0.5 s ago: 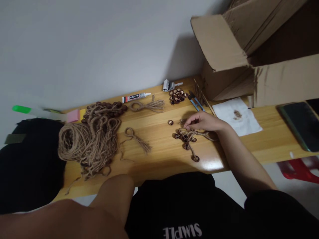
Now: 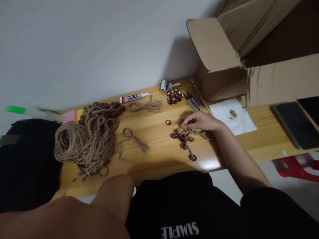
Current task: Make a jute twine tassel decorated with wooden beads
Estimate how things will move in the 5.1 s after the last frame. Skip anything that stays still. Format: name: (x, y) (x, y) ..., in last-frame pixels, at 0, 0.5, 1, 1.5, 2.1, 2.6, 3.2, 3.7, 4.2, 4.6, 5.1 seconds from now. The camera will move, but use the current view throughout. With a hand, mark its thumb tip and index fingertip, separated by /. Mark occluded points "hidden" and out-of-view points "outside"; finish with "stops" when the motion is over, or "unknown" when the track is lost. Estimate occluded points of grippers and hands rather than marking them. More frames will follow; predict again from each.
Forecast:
right hand: (183, 129)/(182, 129) (183, 130)/(182, 129) (186, 130)/(182, 128) (187, 128)/(187, 130) (182, 125)/(181, 127) (180, 122)/(178, 124) (178, 124)/(176, 124) (179, 124)/(177, 126) (184, 120)/(182, 123) stops

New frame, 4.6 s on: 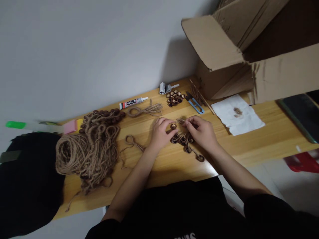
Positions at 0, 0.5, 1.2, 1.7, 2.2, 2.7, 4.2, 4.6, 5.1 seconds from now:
right hand: (187, 122)/(185, 124) (186, 123)/(184, 125) (186, 124)/(183, 125) (184, 124)/(182, 126) (184, 124)/(182, 125) (183, 126)/(181, 127) (181, 129)/(181, 132) stops

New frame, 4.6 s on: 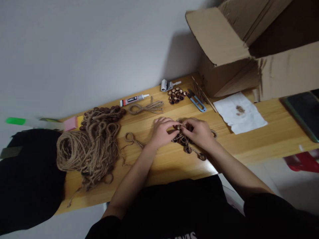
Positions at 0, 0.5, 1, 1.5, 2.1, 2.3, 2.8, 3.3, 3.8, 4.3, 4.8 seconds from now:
dark brown wooden bead: hidden hidden hidden hidden hidden hidden hidden hidden hidden (176, 112) (175, 120)
left hand: (177, 130)/(180, 125) (178, 130)/(180, 125) (173, 132)/(178, 128) (174, 129)/(177, 131) (172, 132)/(177, 130) (173, 132)/(178, 131) (174, 131)/(178, 132) (177, 129)/(180, 130) (171, 105)/(171, 103) (177, 112)/(177, 107) (175, 124)/(177, 119)
right hand: (182, 127)/(182, 129) (181, 128)/(182, 129) (184, 125)/(183, 127) (185, 124)/(182, 122) (185, 124)/(183, 123) (185, 124)/(182, 123) (186, 123)/(184, 118) (181, 128)/(177, 129) (184, 127)/(180, 128) (184, 128)/(180, 129) (183, 125)/(180, 126)

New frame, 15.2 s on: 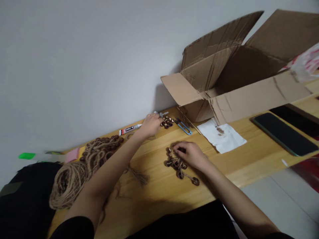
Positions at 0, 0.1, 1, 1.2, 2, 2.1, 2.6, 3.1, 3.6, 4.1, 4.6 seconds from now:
dark brown wooden bead: hidden hidden hidden hidden hidden hidden hidden (169, 134) (166, 141) stops
left hand: (160, 125)/(162, 123) (160, 125)/(162, 123) (159, 127)/(160, 124) (159, 126)/(161, 124) (164, 128)/(161, 127) (163, 128)/(162, 128) (161, 128)/(163, 128) (167, 135)/(172, 135) (165, 143)/(171, 142) (169, 157)/(175, 150) (173, 158)/(174, 154)

